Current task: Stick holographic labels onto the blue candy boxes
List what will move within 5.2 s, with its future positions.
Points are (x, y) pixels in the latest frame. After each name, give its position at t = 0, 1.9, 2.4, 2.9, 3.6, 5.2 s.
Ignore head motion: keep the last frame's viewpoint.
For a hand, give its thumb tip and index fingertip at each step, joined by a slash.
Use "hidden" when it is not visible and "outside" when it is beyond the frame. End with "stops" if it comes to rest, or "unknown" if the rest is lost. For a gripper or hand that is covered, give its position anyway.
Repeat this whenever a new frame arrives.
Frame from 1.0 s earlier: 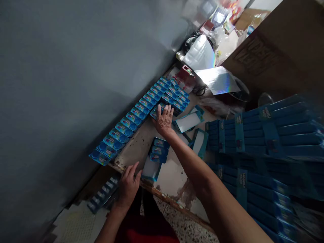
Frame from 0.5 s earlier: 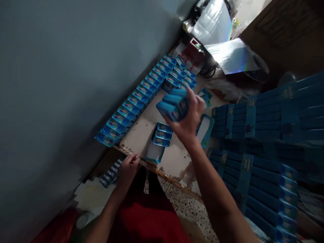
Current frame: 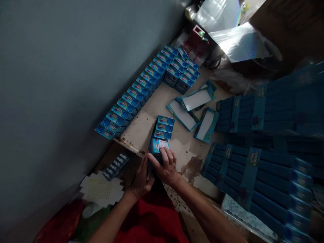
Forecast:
teal cardboard display tray: (156, 153) (289, 205) (302, 181) stops
teal cardboard display tray: (197, 99) (197, 99) (195, 100) (152, 130) (159, 129) (160, 129)
three blue candy boxes: (164, 128) outside outside stops
three blue candy boxes: (159, 148) outside outside stops
three blue candy boxes: (187, 78) (187, 78) (187, 78) (187, 78) (188, 78) (165, 115)
left hand: (152, 172)/(149, 155) outside (190, 113)/(192, 109) (154, 148)/(155, 148) (152, 128)/(149, 121) (155, 129)/(152, 121)
right hand: (157, 161)/(149, 155) outside unknown

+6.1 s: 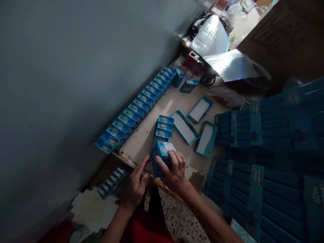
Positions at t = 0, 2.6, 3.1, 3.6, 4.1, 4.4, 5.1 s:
teal cardboard display tray: (160, 154) (155, 146) (181, 172) (202, 174) stops
teal cardboard display tray: (206, 138) (206, 138) (206, 138) (215, 138) (160, 147) (158, 140) (156, 146)
three blue candy boxes: (165, 128) (163, 138) (181, 158) (209, 165) stops
three blue candy boxes: (164, 155) (146, 145) (187, 181) (202, 185) stops
right hand: (159, 171)/(156, 160) (167, 117)/(174, 125) (197, 184)/(189, 178) unknown

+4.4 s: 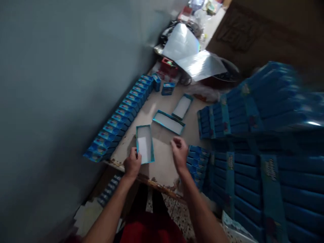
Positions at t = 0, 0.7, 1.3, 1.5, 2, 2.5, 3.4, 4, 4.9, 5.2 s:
two blue candy boxes: (95, 153) (99, 155) (98, 150) (94, 156) (86, 165) (142, 142) (146, 135) stops
three blue candy boxes: (106, 137) (106, 137) (106, 137) (106, 137) (106, 137) (106, 137) (106, 137) (106, 137) (110, 140) (108, 153)
left hand: (138, 154)/(138, 150) (89, 144)/(90, 137) (109, 148)/(97, 143) (101, 154)/(94, 149) (88, 169)/(69, 158) (139, 153)/(132, 131) (150, 140)/(137, 128) (148, 140)/(147, 134) (108, 131)/(108, 128) (107, 144)/(105, 140)
right hand: (171, 143)/(172, 141) (95, 165)/(111, 145) (114, 146)/(113, 143) (108, 143)/(112, 139) (103, 165)/(95, 152) (141, 153)/(144, 135) (146, 137)/(148, 128) (152, 134)/(152, 128) (105, 149)/(120, 132) (112, 158)/(118, 141)

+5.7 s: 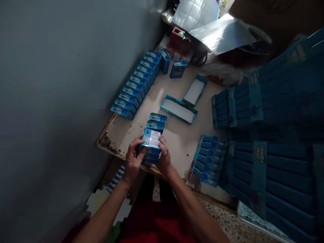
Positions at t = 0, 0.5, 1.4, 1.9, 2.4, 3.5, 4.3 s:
three blue candy boxes: (151, 145) (156, 141) (154, 137) (153, 133) (152, 134) (152, 133) (153, 128)
single blue candy box: (122, 112) (122, 112) (113, 151) (147, 159) (151, 158) (153, 156) (154, 149)
left hand: (145, 149)/(144, 142) (152, 131)/(149, 127) (126, 152)/(104, 144) (157, 159)/(138, 155) (162, 159)/(146, 154) (160, 158)/(146, 154) (141, 142)/(137, 129)
right hand: (151, 153)/(158, 145) (155, 145)/(166, 130) (160, 153)/(165, 133) (156, 138)/(162, 132) (156, 138)/(162, 133) (158, 138)/(161, 131) (157, 153)/(153, 146)

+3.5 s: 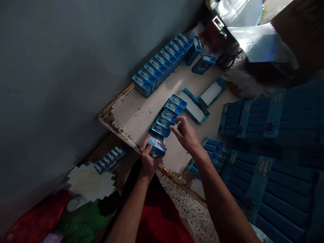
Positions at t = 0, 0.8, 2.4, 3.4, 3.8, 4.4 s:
teal cardboard display tray: (166, 122) (166, 122) (165, 118) (226, 174) (212, 161) (212, 161)
two blue candy boxes: (176, 105) (176, 105) hidden (246, 155) (239, 153) hidden
three blue candy boxes: (165, 122) (168, 117) (167, 116) (236, 180) (232, 176) hidden
single blue candy box: (157, 145) (163, 138) (162, 130) (229, 202) (229, 197) hidden
left hand: (164, 149)/(152, 141) (151, 128)/(151, 113) unknown
right hand: (169, 128)/(173, 122) (164, 144)/(162, 135) (168, 91)/(172, 92) (241, 198)/(219, 180) (185, 163)/(178, 162) (153, 98)/(165, 80)

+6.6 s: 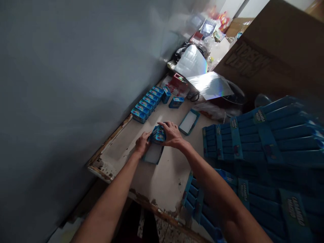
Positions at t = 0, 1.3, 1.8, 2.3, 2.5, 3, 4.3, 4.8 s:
teal cardboard display tray: (154, 150) (155, 144) (155, 144) (155, 144) (155, 144) (155, 144) (158, 169) (212, 202)
three blue candy boxes: (158, 134) (162, 131) (162, 131) (162, 131) (162, 131) (162, 131) (149, 165) (231, 186)
three blue candy boxes: (142, 111) (140, 112) (139, 153) (158, 154) (156, 151) (151, 147) (164, 191) (234, 235)
left hand: (151, 140)/(153, 133) (134, 146)/(131, 137) (130, 146)/(131, 138) (134, 145)/(131, 136) (135, 146)/(131, 137) (134, 153)/(129, 145) (163, 151)/(159, 145) (217, 143)/(210, 142)
right hand: (160, 143)/(158, 123) (136, 120)/(140, 101) (134, 160)/(134, 146) (153, 163)/(148, 154) (150, 160)/(146, 150) (143, 156)/(152, 137) (181, 215)/(191, 186) unknown

